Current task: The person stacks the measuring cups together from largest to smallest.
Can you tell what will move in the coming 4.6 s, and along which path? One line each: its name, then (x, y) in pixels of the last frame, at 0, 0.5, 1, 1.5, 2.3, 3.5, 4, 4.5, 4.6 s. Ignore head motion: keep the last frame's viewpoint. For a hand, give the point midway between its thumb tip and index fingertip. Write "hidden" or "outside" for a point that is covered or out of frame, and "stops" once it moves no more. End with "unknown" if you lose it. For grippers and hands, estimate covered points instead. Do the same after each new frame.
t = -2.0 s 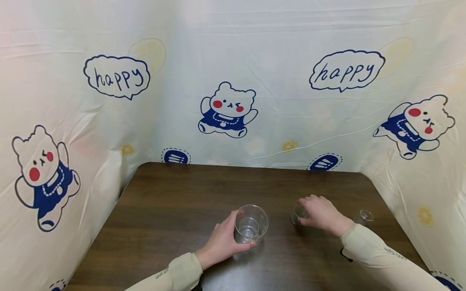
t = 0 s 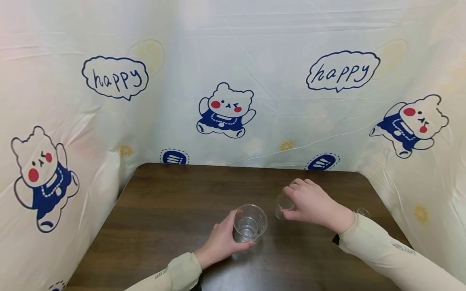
medium clear glass measuring cup: (285, 206) (274, 204) (268, 205) (262, 205) (251, 216) (248, 224) stops
right hand: (278, 205) (267, 204) (260, 205) (253, 209) (246, 216) (242, 224) stops

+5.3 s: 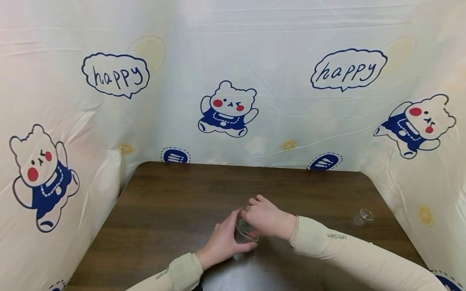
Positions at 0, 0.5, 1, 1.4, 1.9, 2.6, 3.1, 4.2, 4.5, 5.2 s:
right hand: (241, 228) (241, 228) (241, 228) (240, 228) (240, 228) (244, 222) (253, 220) (287, 213) (296, 212) (312, 209)

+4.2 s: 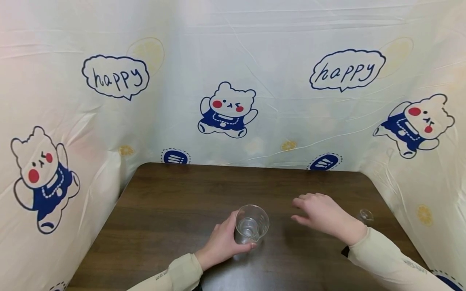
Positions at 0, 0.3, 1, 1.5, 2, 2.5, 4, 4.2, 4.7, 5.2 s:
right hand: (287, 214) (296, 212) (311, 209) (328, 210) (340, 207) (352, 209) (363, 218) stops

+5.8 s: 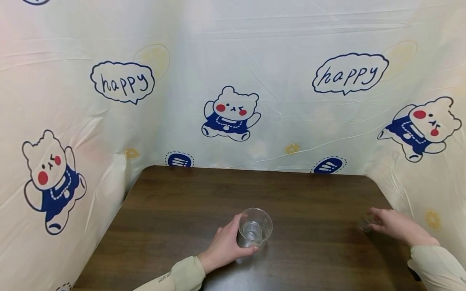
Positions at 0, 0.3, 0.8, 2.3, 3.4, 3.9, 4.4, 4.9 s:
small clear glass measuring cup: (368, 223) (368, 223) (367, 222) (354, 220) (343, 219) (337, 219) (334, 219) (330, 221)
right hand: (363, 222) (364, 221) (361, 221) (347, 219) (335, 217) (330, 218) (328, 218) (324, 219)

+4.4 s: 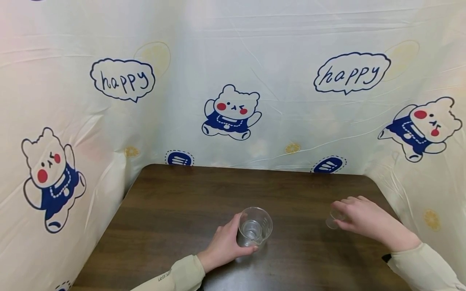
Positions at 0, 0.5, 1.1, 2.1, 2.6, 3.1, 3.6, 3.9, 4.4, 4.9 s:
small clear glass measuring cup: (334, 219) (330, 221) (323, 221) (315, 221) (310, 221) (305, 219) (302, 218) (299, 217) (295, 217) (287, 216)
right hand: (328, 218) (324, 219) (318, 220) (308, 220) (304, 220) (300, 218) (295, 217) (292, 216) (288, 216) (281, 216)

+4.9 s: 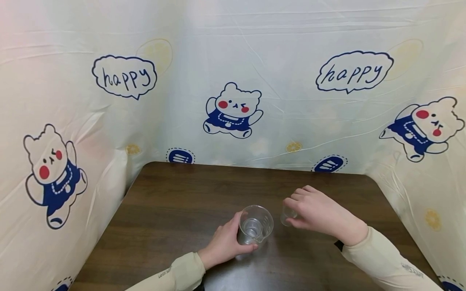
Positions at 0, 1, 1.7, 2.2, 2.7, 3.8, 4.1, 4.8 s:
small clear glass measuring cup: (288, 215) (275, 212) (264, 214) (258, 217) (254, 220) (253, 226) stops
right hand: (282, 215) (267, 212) (256, 214) (252, 216) (248, 221) (244, 226) stops

